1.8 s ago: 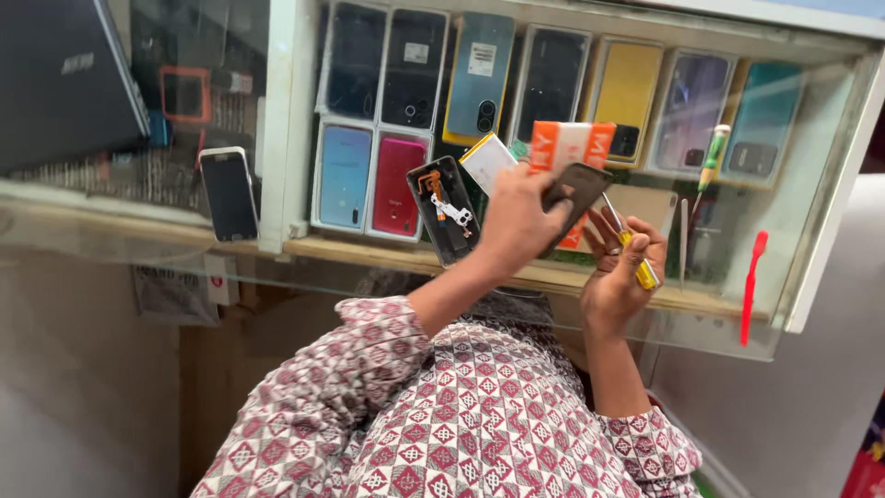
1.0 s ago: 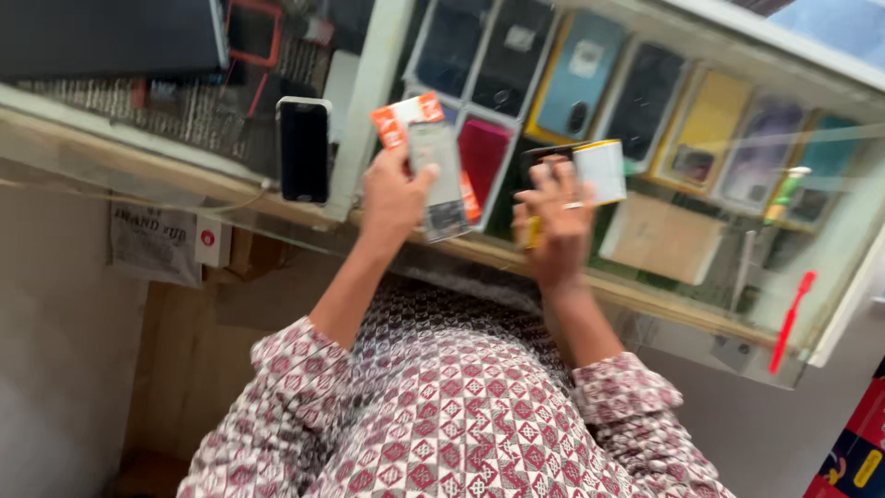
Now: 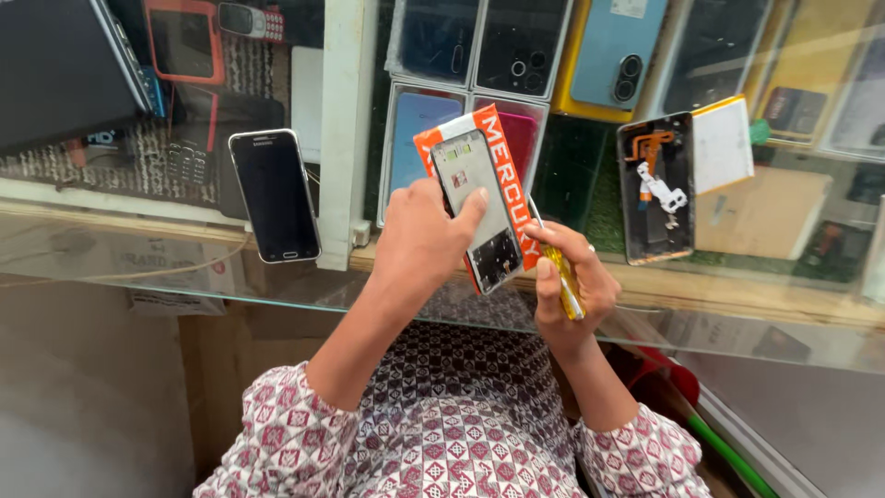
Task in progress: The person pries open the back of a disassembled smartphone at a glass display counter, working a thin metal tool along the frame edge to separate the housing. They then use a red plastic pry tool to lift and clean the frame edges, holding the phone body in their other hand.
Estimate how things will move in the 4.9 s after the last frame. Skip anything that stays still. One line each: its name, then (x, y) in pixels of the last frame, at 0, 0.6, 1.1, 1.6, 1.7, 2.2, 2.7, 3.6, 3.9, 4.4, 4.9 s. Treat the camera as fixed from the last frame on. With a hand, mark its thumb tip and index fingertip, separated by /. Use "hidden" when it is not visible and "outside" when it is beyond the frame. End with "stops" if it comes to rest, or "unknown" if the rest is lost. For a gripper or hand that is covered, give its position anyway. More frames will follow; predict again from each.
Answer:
silver phone frame: (477, 210) (460, 207) (464, 198) (463, 199) (461, 199) (460, 199) (461, 195) stops
orange and white Mercury box: (484, 194) (481, 164) stops
yellow-handled screwdriver: (556, 260) (543, 260) (511, 268) (519, 270) (523, 279) (514, 290) (511, 295) (517, 291) (515, 289) (515, 285) (512, 275)
left hand: (479, 195)/(454, 205) (463, 186)/(455, 189) (474, 179)/(466, 162) (472, 178)/(458, 147) (472, 178)/(458, 147) (469, 179)/(453, 149) (469, 178)/(441, 98) (471, 172)/(453, 109) stops
right hand: (547, 254)/(543, 228) (528, 251)/(542, 233) (501, 257)/(506, 241) (505, 265)/(517, 250) (508, 270)/(522, 257) (502, 277)/(516, 272) (500, 279)/(515, 280) (507, 274)/(517, 277) (505, 268)/(515, 272) (502, 259)/(511, 264) (496, 247)/(508, 250)

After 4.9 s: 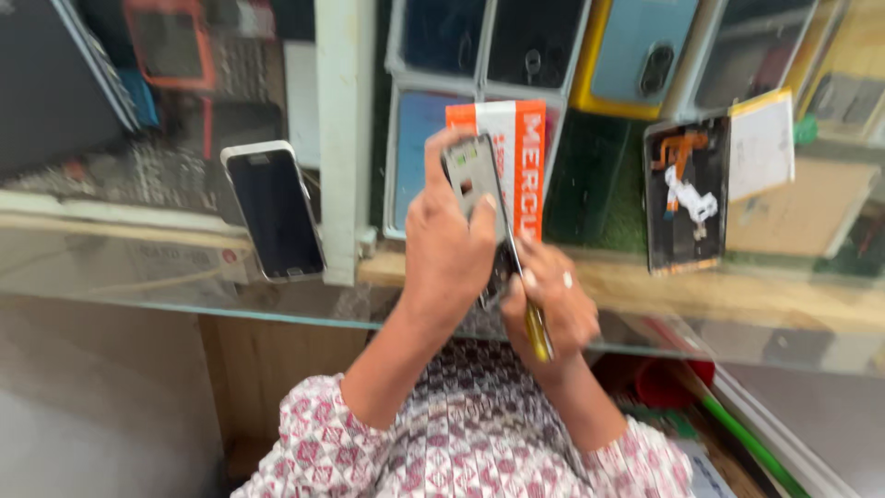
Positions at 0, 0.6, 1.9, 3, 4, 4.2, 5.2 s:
silver phone frame: (480, 217) (478, 216) (471, 209) (473, 210) (476, 211) (480, 210) (467, 296)
yellow-handled screwdriver: (530, 302) (529, 301) (519, 266) (523, 241) (521, 226) (534, 223) (551, 303)
left hand: (482, 195)/(464, 133) (481, 193)/(463, 128) (478, 192)/(461, 127) (479, 196)/(460, 132) (485, 192)/(468, 127) (486, 193)/(471, 130) (480, 254)/(492, 261)
right hand: (513, 271)/(526, 275) (514, 265)/(524, 269) (507, 234)/(513, 239) (506, 210)/(510, 207) (507, 196)/(509, 196) (513, 193)/(514, 190) (531, 285)/(543, 282)

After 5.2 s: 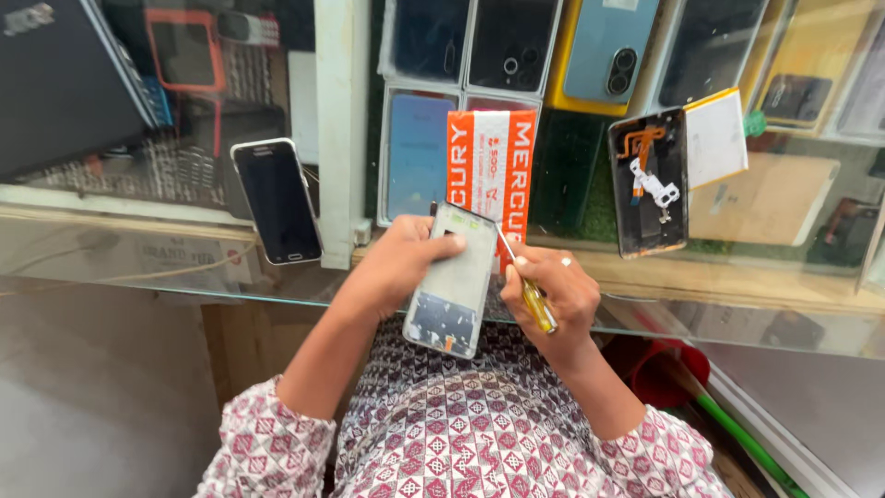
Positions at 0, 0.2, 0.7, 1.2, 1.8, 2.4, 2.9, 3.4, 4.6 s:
silver phone frame: (452, 279) (449, 274) (446, 272) (447, 273) (450, 270) (448, 271) (448, 271) (446, 272) (438, 267)
yellow-handled screwdriver: (527, 282) (525, 273) (539, 270) (544, 269) (535, 269) (521, 256) (518, 256) (502, 246) (497, 251)
left hand: (463, 240)/(476, 247) (461, 229)/(468, 242) (468, 223)/(471, 243) (471, 221)/(470, 240) (464, 215)/(453, 222) (464, 221)/(456, 244) (468, 223)/(468, 238) (468, 221)/(473, 233) (468, 221)/(466, 236)
right hand: (509, 266)/(519, 262) (510, 262)/(522, 259) (516, 255)/(526, 256) (524, 256)/(531, 253) (510, 251)/(519, 249) (498, 242)/(509, 240) (488, 242)/(499, 237) (481, 236)/(491, 234) (482, 235)/(493, 236)

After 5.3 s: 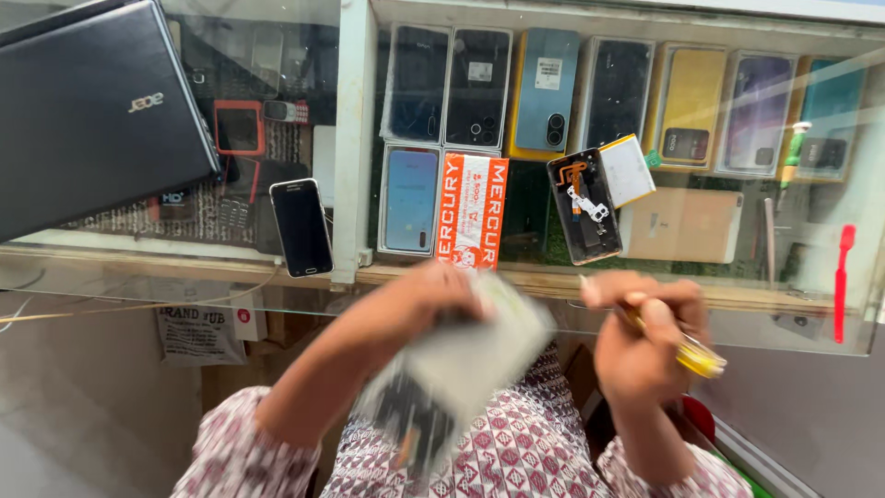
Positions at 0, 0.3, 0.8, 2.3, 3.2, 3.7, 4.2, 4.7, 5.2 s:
silver phone frame: (456, 371) (472, 433) (471, 255) (464, 224) stops
yellow-handled screwdriver: (657, 332) (630, 367) (547, 302) (522, 301) (514, 291) (506, 271) (516, 284) (509, 271) (505, 263)
left hand: (479, 303)/(489, 306) (506, 374)/(506, 384) (372, 245)/(451, 233) (465, 209)/(452, 183) stops
right hand: (656, 307)/(640, 295) (591, 362)/(558, 321) (527, 280)/(530, 263) (510, 282)/(509, 275) (500, 265)/(499, 259) (496, 258)/(496, 253) (499, 258)/(498, 253) (495, 251)/(495, 247) (493, 249)/(493, 246)

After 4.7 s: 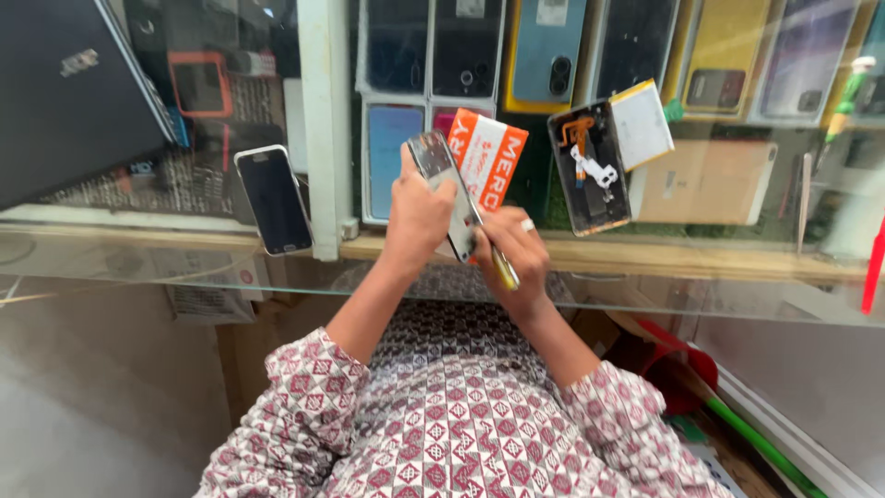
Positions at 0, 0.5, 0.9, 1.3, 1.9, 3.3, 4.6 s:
yellow-handled screwdriver: (494, 249) (489, 239) (499, 239) (500, 263) (499, 253) (495, 238) (505, 264)
left hand: (445, 178)/(429, 151) (445, 178)/(427, 151) (444, 179)/(429, 150) (447, 183)/(437, 162) (449, 184)/(447, 173) stops
right hand: (478, 226)/(478, 223) (476, 224)/(476, 221) (481, 222)/(482, 213) (483, 249)/(490, 239) (481, 237)/(488, 227) (476, 226)/(482, 219) (488, 252)/(495, 242)

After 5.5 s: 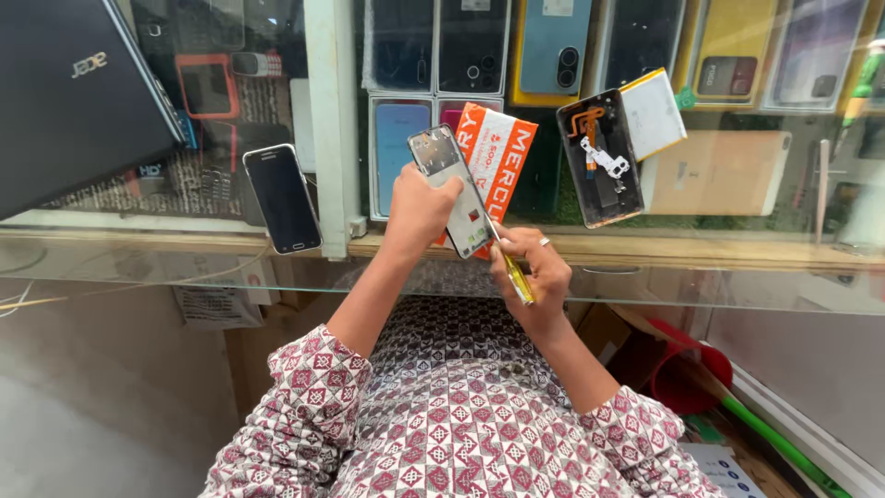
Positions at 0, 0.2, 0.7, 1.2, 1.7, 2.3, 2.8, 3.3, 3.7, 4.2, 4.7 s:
silver phone frame: (451, 191) (449, 191) (450, 192) (452, 191) (466, 231) (462, 259) (409, 231) (439, 230) (450, 230) (455, 215) (455, 213)
yellow-handled screwdriver: (509, 261) (503, 256) (494, 234) (502, 197) (606, 238) (595, 240) (508, 210) (522, 218) (528, 218) (540, 252) (514, 282)
left hand: (457, 177)/(455, 173) (458, 178)/(453, 174) (457, 175)/(453, 174) (458, 178)/(453, 177) (467, 212)/(471, 202) (466, 242)/(470, 237) (412, 220)/(413, 219) (441, 224)/(441, 219) (453, 221)/(454, 222) (459, 204)/(459, 207) (465, 207)/(458, 200)
right hand: (492, 244)/(502, 238) (493, 242)/(501, 234) (480, 215)/(490, 212) (486, 184)/(495, 179) (566, 210)/(559, 196) (563, 221)/(550, 234) (494, 216)/(489, 195) (500, 212)/(503, 191) (510, 216)/(512, 192) (529, 241)/(522, 226) (504, 271)/(512, 262)

